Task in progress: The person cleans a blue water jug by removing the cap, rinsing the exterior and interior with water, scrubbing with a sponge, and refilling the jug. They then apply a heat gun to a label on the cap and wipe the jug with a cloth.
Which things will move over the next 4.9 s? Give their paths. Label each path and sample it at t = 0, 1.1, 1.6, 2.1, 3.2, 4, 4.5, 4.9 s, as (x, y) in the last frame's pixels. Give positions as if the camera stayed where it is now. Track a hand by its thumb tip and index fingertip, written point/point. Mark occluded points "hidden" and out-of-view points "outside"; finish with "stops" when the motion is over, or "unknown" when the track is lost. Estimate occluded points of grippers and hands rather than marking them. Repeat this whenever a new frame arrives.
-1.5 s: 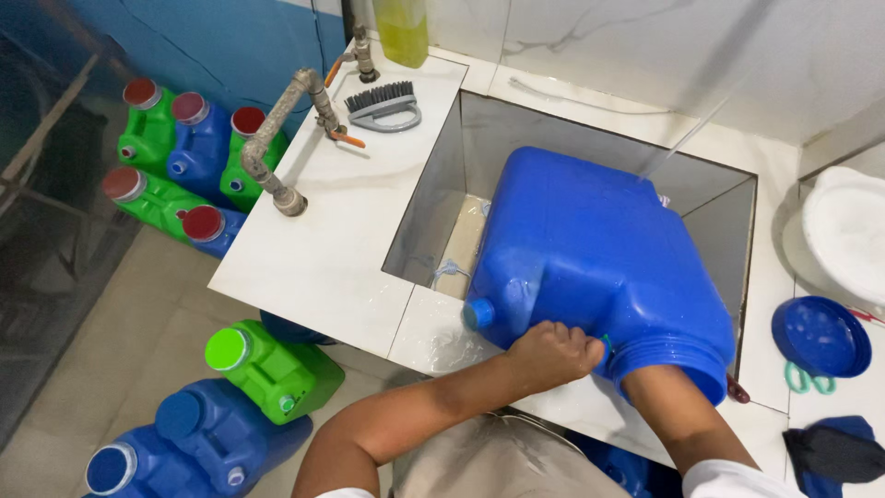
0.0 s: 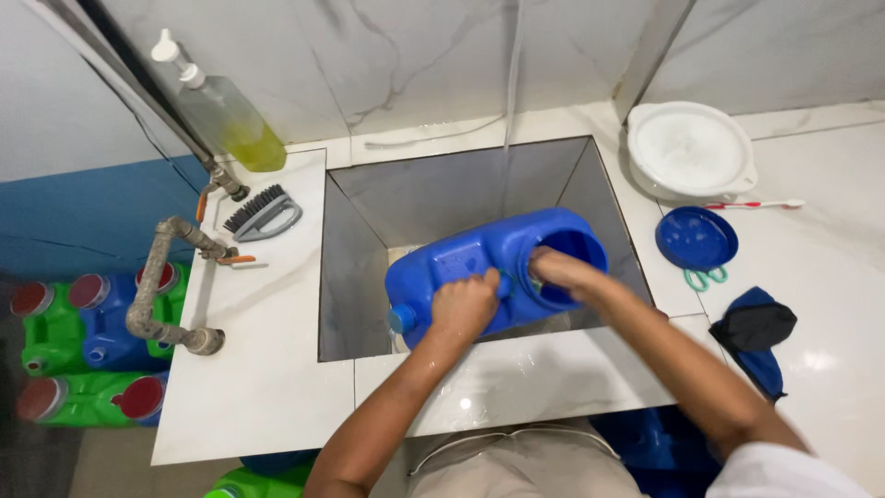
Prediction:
large blue water jug: (491, 270) (489, 255) (483, 254) (494, 250) (441, 165) (369, 192) (364, 183) (377, 207)
left hand: (489, 286)/(485, 284) (482, 213)/(461, 210) (470, 220)/(452, 217) (483, 181)/(478, 184) (354, 249)/(385, 250) (199, 285)/(237, 275) (191, 285)/(217, 279) (224, 284)/(253, 278)
right hand: (526, 273)/(509, 269) (513, 142)/(505, 154) (497, 162)/(483, 170) (491, 130)/(476, 138) (479, 37)/outside (475, 68)/(487, 60) (482, 67)/(496, 66) (476, 83)/(487, 81)

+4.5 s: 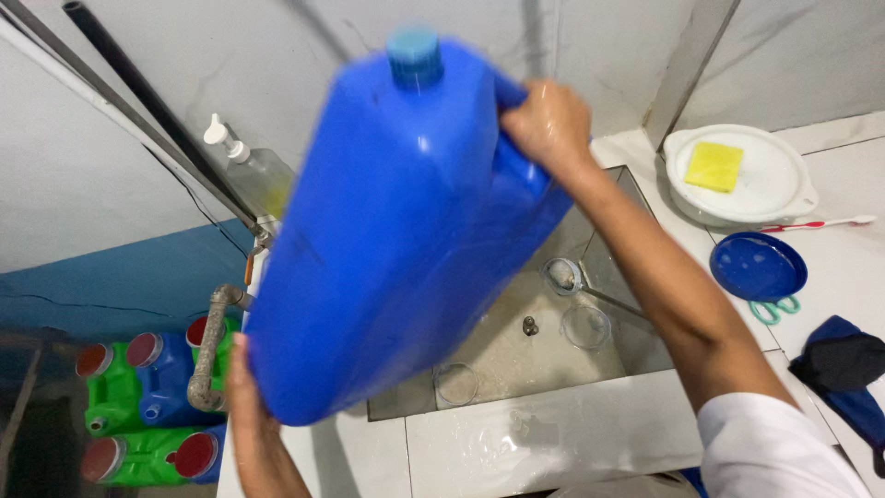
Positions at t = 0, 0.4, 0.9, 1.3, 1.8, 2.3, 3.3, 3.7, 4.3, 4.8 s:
large blue water jug: (401, 235) (415, 257) (432, 249) (491, 207) (429, 148) (507, 269) (538, 266) (532, 281) (468, 188) (579, 182)
left hand: (242, 348)/(264, 338) (272, 345)/(298, 334) (277, 315)/(299, 310) (403, 163)/(373, 127) (670, 77)/(633, 24) (466, 228)/(447, 215) (529, 222)/(518, 221) (520, 242)/(513, 254) (309, 285)/(348, 268) (277, 276)/(277, 276)
right hand: (510, 114)/(524, 111) (505, 130)/(516, 127) (533, 156)/(535, 149) (562, 193)/(540, 182) (534, 175)/(512, 161) (524, 218)/(525, 186) (536, 129)/(526, 141) (531, 248)/(514, 206) (569, 74)/(566, 41) (546, 232)/(536, 220)

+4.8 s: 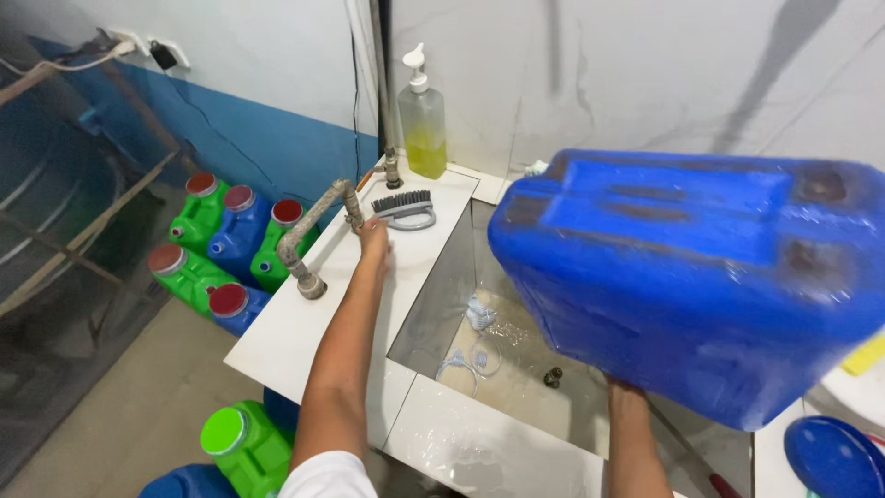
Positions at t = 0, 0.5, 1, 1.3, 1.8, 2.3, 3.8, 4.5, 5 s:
large blue water jug: (691, 277) (645, 277) (586, 262) (566, 262) (583, 263) (646, 288) (590, 258) (592, 227) (665, 242)
left hand: (380, 200)/(378, 200) (349, 188)/(349, 180) (340, 194)/(336, 187) (337, 197)/(333, 189) (335, 199)/(332, 189) (336, 201)/(333, 189) (347, 213)/(334, 197) (418, 207)/(423, 203) (472, 227)/(482, 218)
right hand: (630, 303)/(626, 287) (621, 317)/(619, 301) (608, 313)/(607, 298) (602, 311)/(602, 295) (599, 317)/(600, 301) (597, 324)/(600, 309) (584, 318)/(589, 303) (567, 301)/(571, 285) (624, 306)/(631, 287)

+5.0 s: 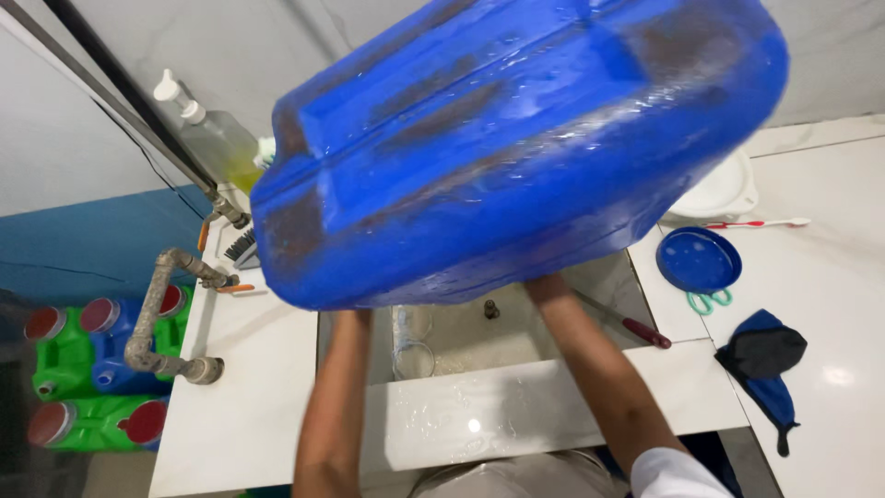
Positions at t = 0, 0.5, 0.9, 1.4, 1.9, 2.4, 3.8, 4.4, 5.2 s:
large blue water jug: (505, 152) (466, 249) (501, 262) (515, 254) (474, 273) (474, 268) (414, 204) (537, 179) (555, 189)
orange valve lever: (236, 288) (236, 288) (236, 288) (236, 288) (236, 288) (236, 288) (236, 288) (245, 284) (255, 280)
left hand: (337, 226)/(346, 210) (365, 187)/(366, 174) (486, 225)/(483, 208) (525, 203)/(513, 183) (464, 226)/(447, 228) (373, 280)/(384, 282) (277, 282)/(306, 271) (235, 217)/(220, 229) (228, 259)/(229, 254)
right hand: (500, 226)/(498, 206) (522, 207)/(516, 190) (496, 195)/(495, 190) (502, 149)/(493, 157) (482, 192)/(480, 177) (474, 211)/(466, 168) (486, 87)/(504, 85) (511, 223)/(495, 218) (509, 242)/(497, 237)

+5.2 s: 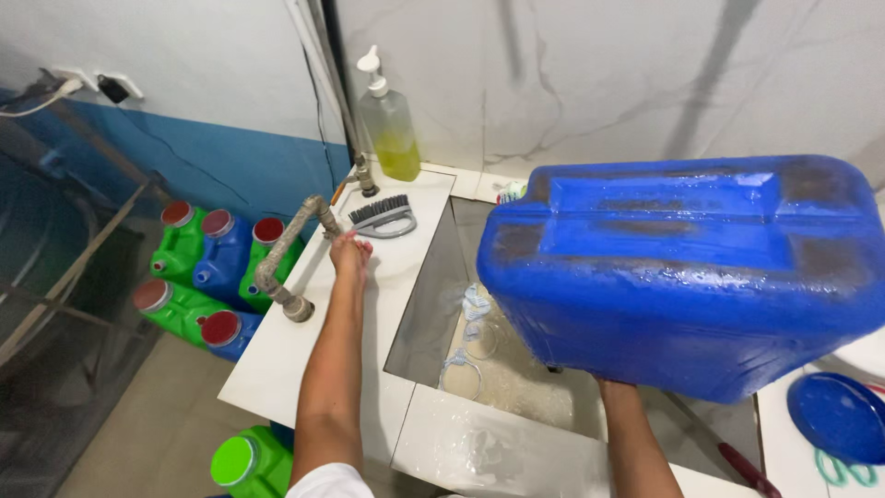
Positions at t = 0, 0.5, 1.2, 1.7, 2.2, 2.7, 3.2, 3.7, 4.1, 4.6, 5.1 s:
large blue water jug: (680, 270) (671, 263) (649, 255) (657, 264) (667, 248) (708, 249) (609, 185) (820, 310) outside outside hidden
left hand: (346, 219)/(348, 215) (317, 206)/(309, 204) (332, 219)/(305, 207) (331, 225)/(303, 207) (354, 199)/(352, 194) (531, 275)/(521, 219) (501, 264)/(495, 215) (591, 311)/(578, 241) (723, 379)/(720, 268) outside outside
right hand: (608, 304)/(596, 294) (609, 309)/(597, 298) (603, 309)/(593, 298) (603, 308)/(594, 297) (606, 291)/(598, 277) (641, 295)/(633, 276) (691, 326)/(687, 308) (761, 374)/(714, 347) (878, 463)/(828, 436) outside unknown

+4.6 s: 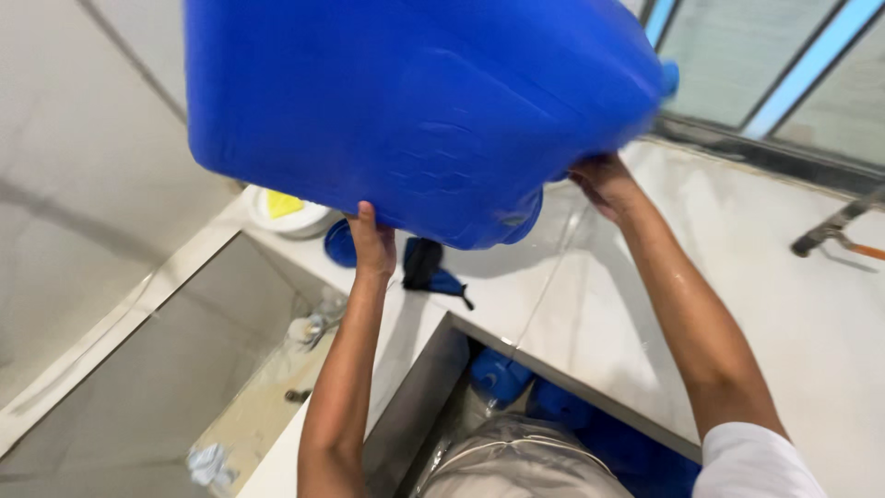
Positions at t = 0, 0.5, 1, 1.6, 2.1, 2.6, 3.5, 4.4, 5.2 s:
large blue water jug: (415, 113) (560, 81) (557, 144) (571, 140) (512, 193) (512, 193) (512, 193) hidden hidden
round blue jug cap: (340, 243) (340, 243) (340, 243) (340, 243) (352, 240) (161, 296) (169, 312) (193, 311) (179, 322)
left hand: (359, 207)/(358, 177) (465, 200)/(524, 202) (497, 241)/(483, 257) (517, 251)/(495, 245) (372, 269)/(373, 266) (221, 322)/(222, 307) (202, 357)/(205, 339) (206, 341)/(208, 336) (176, 295)/(179, 285)
right hand: (564, 162)/(565, 140) (569, 18)/(552, 20) (640, 52)/(630, 79) (617, 147)/(595, 147) (578, 310)/(579, 307) (232, 290)/(227, 285) (377, 240)/(398, 222) (189, 334)/(193, 346) (147, 290)/(152, 306)

